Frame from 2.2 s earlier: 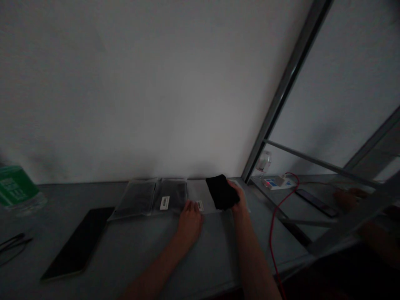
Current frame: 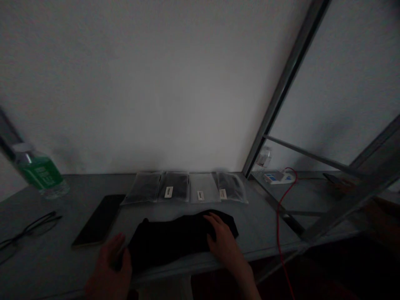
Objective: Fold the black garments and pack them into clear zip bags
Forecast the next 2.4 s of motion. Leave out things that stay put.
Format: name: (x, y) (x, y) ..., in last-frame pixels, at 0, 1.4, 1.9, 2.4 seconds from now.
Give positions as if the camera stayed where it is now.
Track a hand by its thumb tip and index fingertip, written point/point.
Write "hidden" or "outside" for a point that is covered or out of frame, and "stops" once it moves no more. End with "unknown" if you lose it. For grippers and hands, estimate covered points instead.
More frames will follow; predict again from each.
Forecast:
left hand: (123, 245)/(119, 236) (143, 266)/(148, 251) (142, 250)/(153, 247) unknown
right hand: (213, 235)/(205, 216) (194, 252)/(182, 225) (200, 268)/(184, 255) (196, 288)/(185, 275)

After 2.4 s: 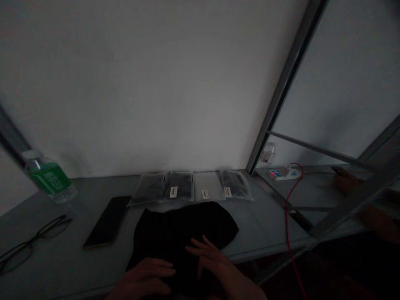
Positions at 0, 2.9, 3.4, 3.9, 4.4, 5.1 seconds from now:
black garment: (181, 236) (184, 232) (186, 233) (191, 240) (187, 235) (188, 234)
right hand: (205, 283)/(194, 271) (243, 253)/(225, 234) (240, 246)/(233, 238) (225, 227)/(209, 211) (229, 213)/(220, 209) (200, 236)/(198, 217)

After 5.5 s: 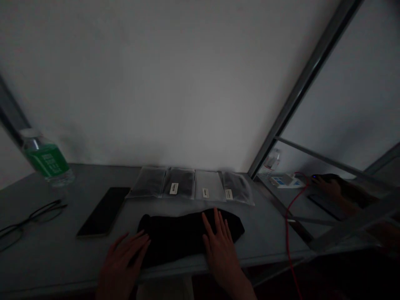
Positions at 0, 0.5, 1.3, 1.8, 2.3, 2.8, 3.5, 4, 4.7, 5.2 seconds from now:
black garment: (188, 236) (186, 239) (174, 235) (190, 236) (185, 238) (168, 234) (186, 233) (186, 250) (240, 177) (243, 182)
left hand: (146, 249)/(149, 238) (153, 233)/(137, 238) (136, 217)/(130, 208) (175, 249)/(184, 231) (160, 245)/(148, 239) (157, 245)/(143, 238) (176, 261)/(193, 237) (187, 240)/(179, 227) (226, 172)/(221, 170) (223, 188)/(218, 183)
right hand: (207, 235)/(202, 214) (200, 240)/(197, 221) (179, 245)/(178, 226) (194, 240)/(190, 216) (181, 250)/(183, 222) (165, 232)/(158, 224) (199, 235)/(201, 223) (200, 240)/(200, 222) (237, 178)/(240, 172) (241, 180)/(243, 179)

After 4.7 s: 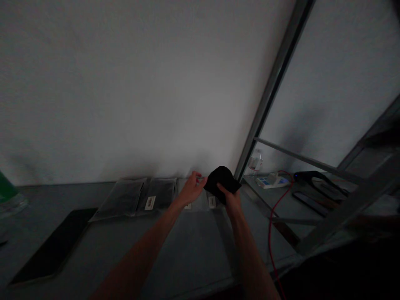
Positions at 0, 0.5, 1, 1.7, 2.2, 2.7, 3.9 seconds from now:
black garment: (222, 183) (228, 187) (215, 212) (207, 213) (200, 214) (195, 220) (190, 192)
clear zip bag with white label: (193, 194) (191, 194) (189, 204) (193, 207) (193, 207) (199, 218) (192, 196)
left hand: (206, 179)/(202, 177) (207, 196)/(202, 191) (195, 213)/(199, 218) (197, 218)/(202, 223) (202, 225)/(206, 229) (217, 243)/(216, 247) (170, 189)/(167, 186)
right hand: (217, 185)/(221, 178) (224, 186)/(228, 184) (213, 212)/(216, 207) unknown

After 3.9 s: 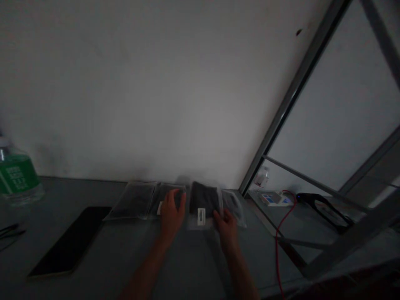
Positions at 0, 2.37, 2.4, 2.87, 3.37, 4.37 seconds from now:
black garment: (169, 198) (181, 208) (181, 208) (202, 195) (201, 249) (188, 266)
clear zip bag with white label: (169, 201) (180, 209) (180, 208) (173, 202) stops
left hand: (186, 195)/(182, 192) (162, 194)/(167, 197) (161, 195)/(167, 198) (152, 191)/(154, 192) (167, 193)/(161, 185) (170, 264)/(166, 254)
right hand: (214, 209)/(215, 208) (179, 201)/(181, 196) (178, 202)/(181, 196) (204, 190)/(205, 187) (207, 236)/(210, 229) (211, 251)/(208, 241)

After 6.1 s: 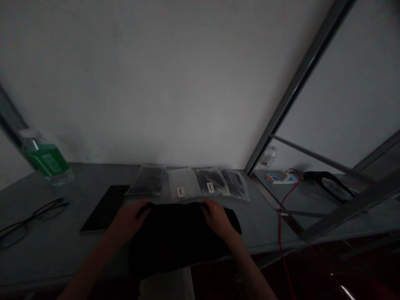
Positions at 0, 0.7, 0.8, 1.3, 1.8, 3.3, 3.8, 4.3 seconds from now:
black garment: (181, 236) (185, 218) (184, 214) (181, 226) (182, 225) (184, 225) (184, 226) (184, 231)
right hand: (204, 207)/(199, 203) (212, 232)/(209, 218) (212, 227)/(208, 218) (219, 230)/(218, 231) (218, 225)/(210, 197) (195, 210)/(191, 198) (207, 214)/(201, 213) (211, 225)/(204, 207)

